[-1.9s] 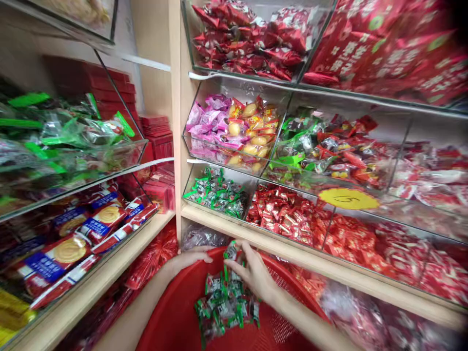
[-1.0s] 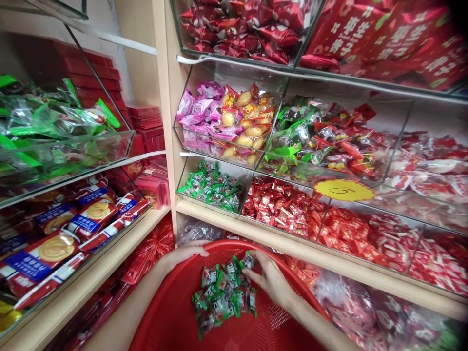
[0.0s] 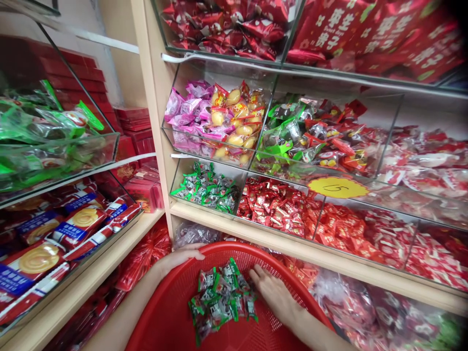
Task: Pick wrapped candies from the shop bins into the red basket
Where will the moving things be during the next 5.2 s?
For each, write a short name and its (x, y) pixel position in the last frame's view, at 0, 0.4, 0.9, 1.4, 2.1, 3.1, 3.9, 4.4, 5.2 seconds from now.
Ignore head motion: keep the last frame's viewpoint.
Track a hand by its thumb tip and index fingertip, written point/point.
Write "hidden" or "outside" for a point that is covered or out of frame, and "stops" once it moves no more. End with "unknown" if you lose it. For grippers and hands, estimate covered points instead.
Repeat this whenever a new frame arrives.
red plastic basket: (227, 312) (232, 305) (222, 295) (221, 297) (225, 301) (226, 313) (227, 319) stops
handful of green-wrapped candies: hidden hidden hidden (206, 188) (211, 191) (234, 259) (249, 275) (241, 279) (249, 278)
right hand: (267, 286)/(248, 273) (224, 213)/(216, 213) (212, 198)/(202, 188) (205, 197)/(200, 189) (207, 191)/(206, 189) (248, 266)/(238, 264) (258, 287)/(246, 277) (254, 290)/(239, 271) (252, 281)/(249, 266)

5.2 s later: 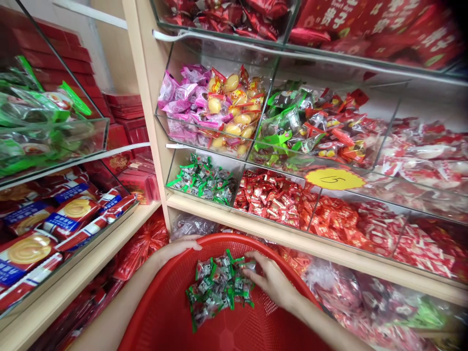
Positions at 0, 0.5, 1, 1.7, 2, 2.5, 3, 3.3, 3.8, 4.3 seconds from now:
red plastic basket: (222, 306) (221, 291) (215, 283) (215, 284) (220, 283) (215, 277) (219, 275) (223, 275) stops
right hand: (247, 269)/(244, 256) (224, 233)/(225, 228) (208, 171)/(216, 167) unknown

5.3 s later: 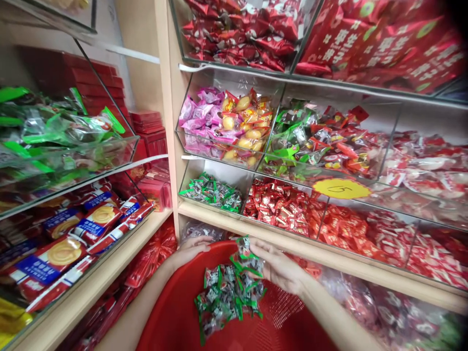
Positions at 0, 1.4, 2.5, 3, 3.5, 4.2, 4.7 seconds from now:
handful of green-wrapped candies: (247, 258) (237, 264) (249, 284) (249, 284) hidden hidden hidden
right hand: (251, 247)/(246, 245) (226, 262)/(232, 259) (260, 273)/(260, 264) (254, 266)/(252, 255) (223, 202)/(226, 192) (226, 209)/(223, 196) (227, 206)/(223, 195)

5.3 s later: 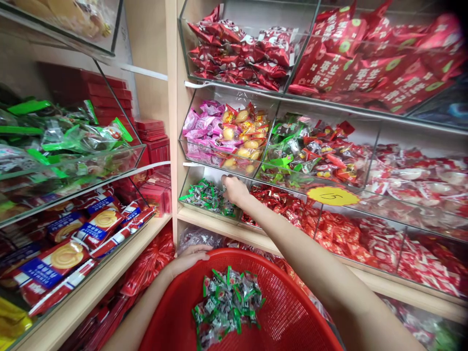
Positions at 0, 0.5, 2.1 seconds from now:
red plastic basket: (237, 314) (238, 320) (237, 327)
handful of green-wrapped candies: (227, 196) (224, 214) (266, 260)
right hand: (226, 194)/(222, 183) (225, 212)/(221, 203) (256, 261)/(263, 257)

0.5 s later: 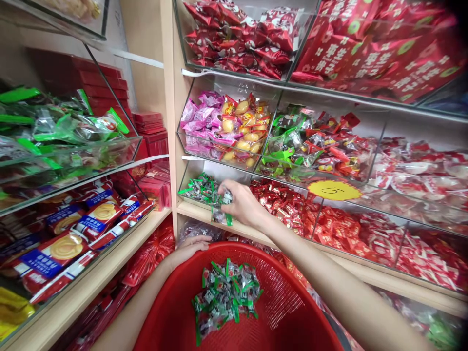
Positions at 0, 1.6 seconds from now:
handful of green-wrapped candies: (222, 208) (264, 253)
right hand: (223, 206)/(219, 196) (254, 254)/(261, 251)

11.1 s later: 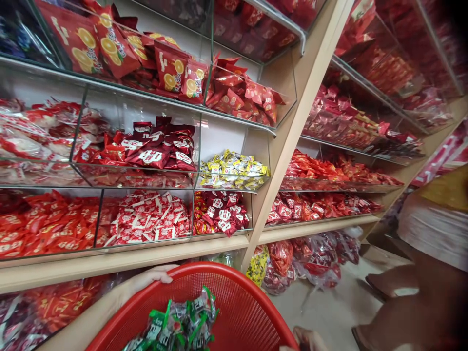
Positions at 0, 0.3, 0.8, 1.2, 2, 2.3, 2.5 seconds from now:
red plastic basket: (196, 322) (194, 307) (189, 296) (188, 299) (185, 305) hidden hidden

